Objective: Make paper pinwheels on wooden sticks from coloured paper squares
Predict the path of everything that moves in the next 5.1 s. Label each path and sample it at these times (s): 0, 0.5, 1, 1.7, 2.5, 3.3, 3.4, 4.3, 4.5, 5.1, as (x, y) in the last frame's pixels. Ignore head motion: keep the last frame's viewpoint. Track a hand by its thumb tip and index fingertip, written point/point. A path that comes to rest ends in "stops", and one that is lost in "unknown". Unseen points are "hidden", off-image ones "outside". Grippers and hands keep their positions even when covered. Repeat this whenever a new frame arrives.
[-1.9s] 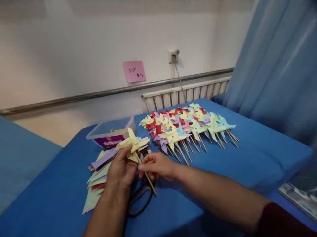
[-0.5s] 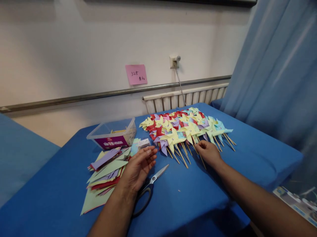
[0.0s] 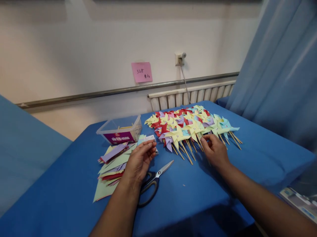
purple paper square: (114, 153) (114, 153) (114, 153) (120, 149) (119, 149) (115, 146) (110, 145) (152, 138) (153, 138) (141, 143)
left hand: (154, 144)/(153, 141) (141, 143)/(137, 141) (135, 143)/(135, 140) (120, 152)/(119, 156) (118, 150)/(116, 158) (108, 146)/(105, 147) (107, 146)/(100, 146) (137, 139)/(139, 137) (151, 138)/(149, 136) (142, 143)/(140, 138)
right hand: (201, 140)/(201, 141) (151, 147)/(150, 154) (149, 153)/(151, 158) (145, 159)/(147, 164) (144, 161)/(145, 165) (144, 163)/(145, 168) (144, 163)/(145, 168) (159, 137)/(156, 136) (157, 138)/(156, 137) (155, 153)/(149, 143)

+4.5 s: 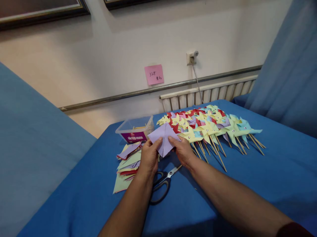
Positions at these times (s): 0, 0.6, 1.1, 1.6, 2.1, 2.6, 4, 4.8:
purple paper square: (164, 138) (153, 142) (155, 142) (156, 142) (157, 142) (158, 142) (162, 152) (162, 147)
left hand: (163, 138)/(161, 135) (154, 142)/(152, 137) (156, 143)/(154, 139) (159, 144)/(157, 140) (160, 145)/(158, 141) (161, 145)/(158, 140) (165, 152)/(162, 146) (161, 147)/(159, 149)
right hand: (169, 138)/(167, 137) (167, 152)/(161, 142) (162, 150)/(162, 151) (165, 148)/(165, 151) (166, 148)/(166, 152) (165, 148)/(166, 152) (167, 145)/(169, 136) (165, 145)/(170, 140)

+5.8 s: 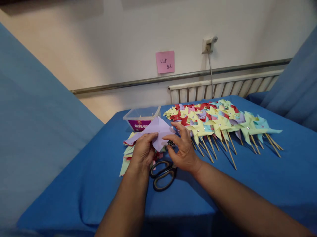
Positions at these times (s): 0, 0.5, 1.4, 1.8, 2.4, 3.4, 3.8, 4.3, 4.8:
purple paper square: (159, 132) (164, 132) (165, 135) (165, 135) (165, 135) (170, 139) (172, 135) (171, 135) (169, 135)
left hand: (160, 134)/(157, 133) (167, 136)/(165, 137) (170, 137)/(166, 141) (170, 137)/(167, 141) (170, 137)/(166, 141) (170, 141)/(168, 139) (172, 137)/(169, 139) (171, 138)/(168, 142) (170, 138)/(169, 138)
right hand: (171, 146)/(164, 139) (167, 142)/(166, 143) (172, 139)/(174, 143) (173, 139)/(174, 143) (172, 139)/(174, 143) (170, 140)/(172, 134) (173, 135)/(177, 130) stops

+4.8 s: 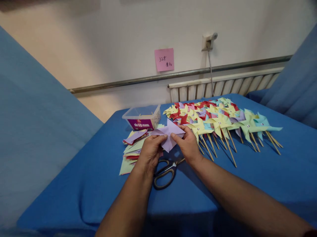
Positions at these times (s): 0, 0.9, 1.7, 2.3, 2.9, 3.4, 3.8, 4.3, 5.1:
purple paper square: (169, 134) (165, 133) (167, 134) (167, 134) (168, 135) (172, 146) (172, 142) (171, 134) (170, 135)
left hand: (169, 136)/(169, 136) (166, 135)/(165, 134) (171, 137)/(169, 136) (171, 137)/(170, 137) (170, 138)/(169, 139) (171, 149)/(172, 148) (171, 144)/(168, 145) (173, 137)/(172, 138) (173, 137)/(171, 139)
right hand: (172, 134)/(176, 127) (170, 139)/(170, 141) (173, 138)/(175, 142) (173, 138)/(174, 142) (172, 138)/(173, 133) (172, 147)/(168, 132) (171, 142)/(171, 135) (173, 134)/(177, 130) (171, 135)/(175, 131)

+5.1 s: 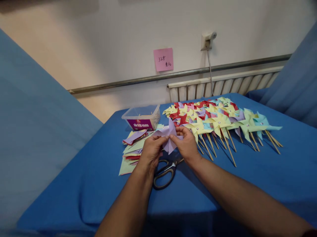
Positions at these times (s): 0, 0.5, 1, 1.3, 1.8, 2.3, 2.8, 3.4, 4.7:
purple paper square: (169, 135) (160, 133) (164, 133) (165, 133) (166, 134) (166, 134) (167, 134) (168, 134) (162, 134)
left hand: (172, 137)/(170, 139) (161, 133)/(159, 129) (167, 136)/(166, 132) (168, 136)/(167, 133) (170, 137)/(168, 136) (170, 137)/(168, 137) (170, 138)/(168, 139) (169, 138)/(168, 139) (161, 134)/(160, 134)
right hand: (170, 135)/(174, 131) (169, 145)/(164, 139) (171, 137)/(170, 140) (170, 136)/(171, 139) (171, 136)/(172, 140) (170, 136)/(171, 140) (171, 136)/(172, 140) (171, 136)/(176, 130) (169, 139)/(168, 139)

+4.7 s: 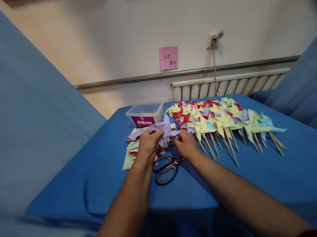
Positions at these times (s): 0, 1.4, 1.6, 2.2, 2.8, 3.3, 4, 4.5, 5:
right hand: (172, 136)/(171, 136) (172, 137)/(174, 136) (172, 137)/(174, 139) (173, 138)/(172, 139) (173, 135)/(174, 135) (170, 151)/(172, 153) (173, 151)/(174, 152) (175, 152)/(174, 154) (176, 151)/(175, 151)

